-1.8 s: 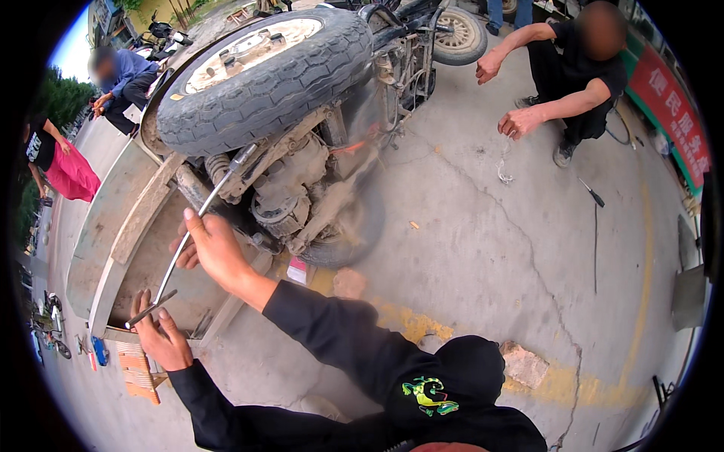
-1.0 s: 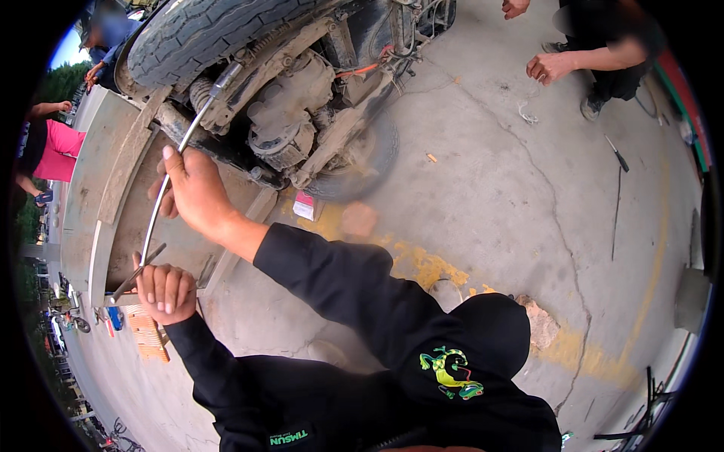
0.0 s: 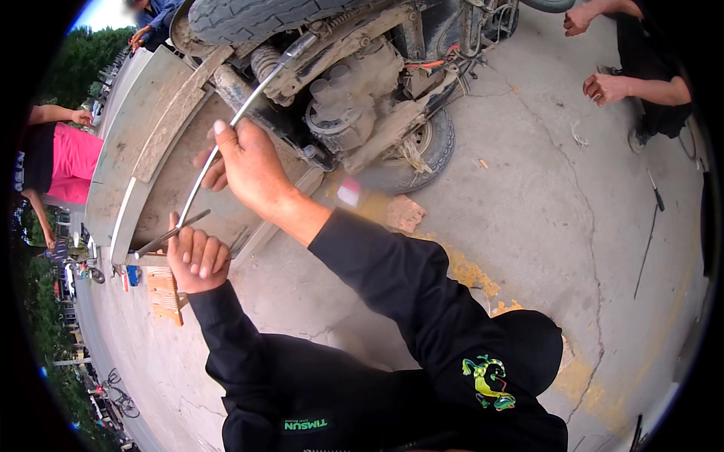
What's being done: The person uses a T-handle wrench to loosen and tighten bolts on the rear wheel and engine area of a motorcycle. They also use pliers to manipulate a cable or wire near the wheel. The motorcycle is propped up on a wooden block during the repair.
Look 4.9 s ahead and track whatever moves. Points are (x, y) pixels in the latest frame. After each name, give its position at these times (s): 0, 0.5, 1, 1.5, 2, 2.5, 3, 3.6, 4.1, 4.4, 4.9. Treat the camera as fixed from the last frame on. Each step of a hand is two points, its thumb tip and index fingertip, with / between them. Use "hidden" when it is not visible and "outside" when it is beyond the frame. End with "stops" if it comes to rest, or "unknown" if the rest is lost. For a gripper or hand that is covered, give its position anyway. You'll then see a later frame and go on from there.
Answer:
left hand: (167, 219)/(193, 248) (174, 223)/(186, 260) (174, 230)/(188, 261) (165, 233)/(194, 229) (174, 236)/(205, 239) (165, 240)/(190, 234) (171, 231)/(196, 239) (160, 240)/(187, 231) (160, 242)/(167, 224) (166, 225)/(185, 262) (169, 232)/(196, 228)
right hand: (222, 118)/(214, 146) (224, 115)/(216, 148) (218, 119)/(211, 144) (230, 112)/(223, 139) (232, 114)/(222, 139) (236, 107)/(225, 135) (222, 119)/(214, 140) (225, 114)/(215, 146) (225, 108)/(214, 142) (225, 110)/(218, 144) (228, 106)/(218, 138)

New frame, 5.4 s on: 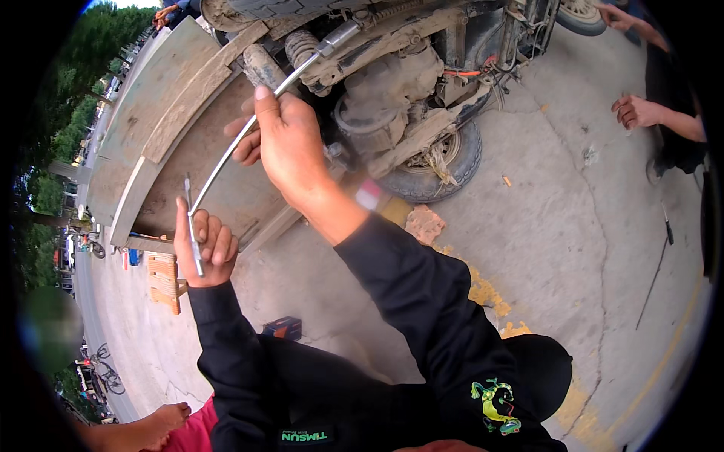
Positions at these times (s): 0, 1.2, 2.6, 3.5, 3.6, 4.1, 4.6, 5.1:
steel T-handle socket wrench: (256, 116) (246, 120) (245, 110) (252, 110) (249, 112) (246, 112) (235, 116) (224, 126)
left hand: (179, 202)/(218, 206) (177, 202)/(191, 196) (163, 196)/(188, 216) (235, 147)/(225, 138) (234, 146)/(225, 140) (228, 149)/(224, 145) (221, 145)/(221, 134) (321, 71)/(297, 36)
right hand: (263, 88)/(246, 116) (259, 80)/(244, 109) (262, 73)/(246, 97) (260, 76)/(249, 100) (261, 77)/(249, 99) (246, 102)/(244, 117) (240, 93)/(239, 101) (272, 88)/(243, 90)

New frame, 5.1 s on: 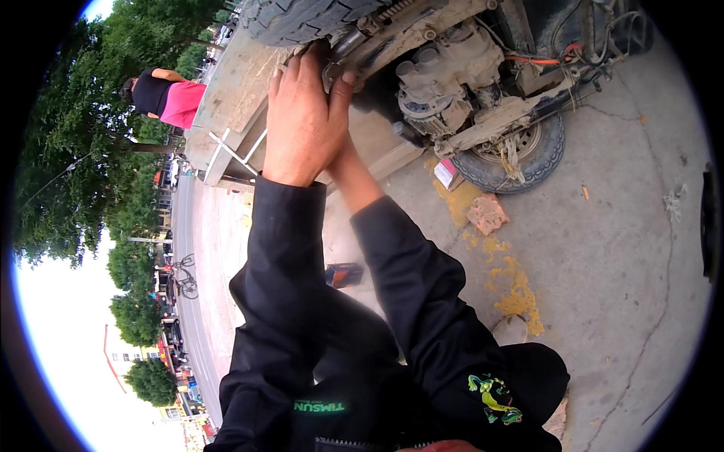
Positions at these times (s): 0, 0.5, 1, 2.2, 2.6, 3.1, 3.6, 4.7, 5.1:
steel T-handle socket wrench: (281, 116) (275, 115) (280, 119) (414, 252) (425, 246) stops
left hand: (337, 79)/(315, 48) (363, 49)/(345, 31) (367, 46)/(349, 30) (477, 255)/(474, 247) (462, 245)/(457, 237) (494, 222)/(474, 184) (492, 223)/(481, 187) (371, 74)/(353, 60) (371, 52)/(346, 31)
right hand: (313, 86)/(290, 89) (300, 100)/(281, 100) (292, 106)/(290, 100) (435, 251)/(422, 245) (429, 255)/(428, 256) (540, 273)/(545, 269) (578, 404)/(583, 399) outside/(499, 1) (499, 18)/(497, 19)

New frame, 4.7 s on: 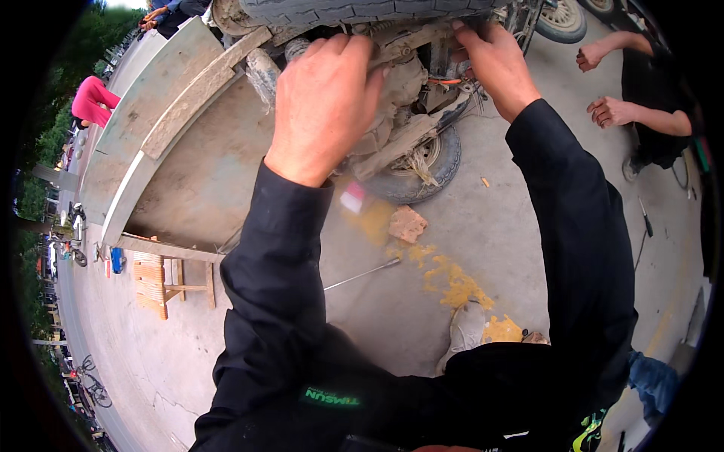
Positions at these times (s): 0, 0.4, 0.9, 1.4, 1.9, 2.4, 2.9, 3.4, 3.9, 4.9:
left hand: (385, 71)/(366, 56) (359, 59)/(337, 36) (376, 51)/(345, 34) (374, 52)/(353, 26) (387, 49)/(359, 28) (374, 47)/(360, 43) (350, 52)/(339, 25) (346, 53)/(331, 31) (348, 52)/(333, 34) (345, 43)/(339, 44)
right hand: (460, 28)/(457, 34) (436, 48)/(429, 49) (509, 33)/(504, 32) outside (469, 4)/(474, 3) (456, 10)/(459, 7) (469, 7)/(488, 5) (429, 18)/(439, 4) (389, 35)/(389, 6) (368, 41)/(379, 30)

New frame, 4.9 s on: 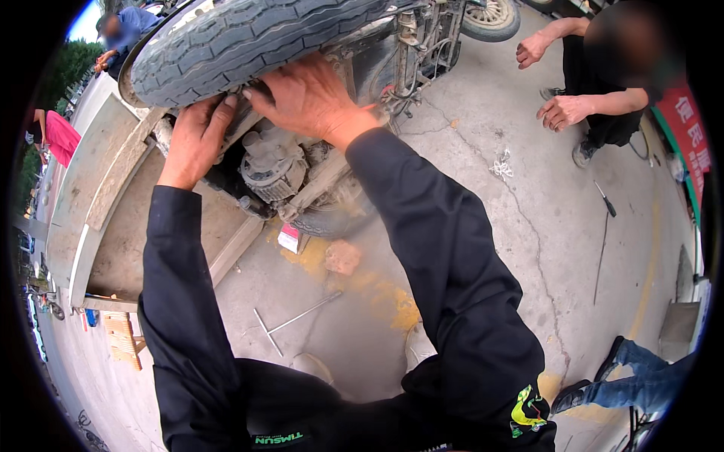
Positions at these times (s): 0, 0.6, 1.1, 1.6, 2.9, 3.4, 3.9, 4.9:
left hand: (233, 99)/(234, 97) (245, 92)/(238, 87) (251, 97)/(227, 87) (236, 110)/(210, 87) unknown
right hand: (256, 92)/(268, 76) (345, 86)/(372, 61) (401, 90)/(404, 90) (439, 32)/(438, 28) (392, 165)/(390, 169) (452, 198)/(452, 192) (561, 262)/(559, 263) outside

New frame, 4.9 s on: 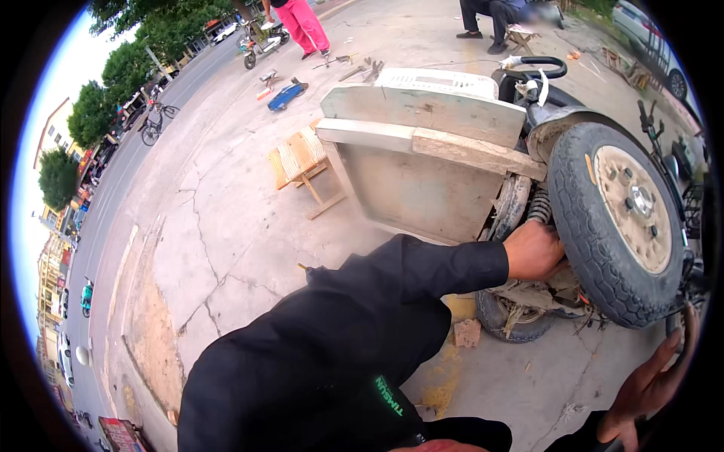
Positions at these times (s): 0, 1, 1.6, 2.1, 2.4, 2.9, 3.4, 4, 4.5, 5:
left hand: (565, 263)/(567, 243) (364, 170)/(356, 147) (313, 89)/(313, 75) (326, 92)/(324, 83) (333, 89)/(331, 82) (322, 94)/(325, 81) (325, 96)/(328, 84) (300, 107)/(300, 102) (295, 112)/(290, 105) (279, 97)/(266, 92)
right hand: (677, 335)/(693, 307) (640, 231)/(644, 224) (635, 227)/(640, 225) (631, 225)/(631, 223) (629, 222)/(630, 219) stops

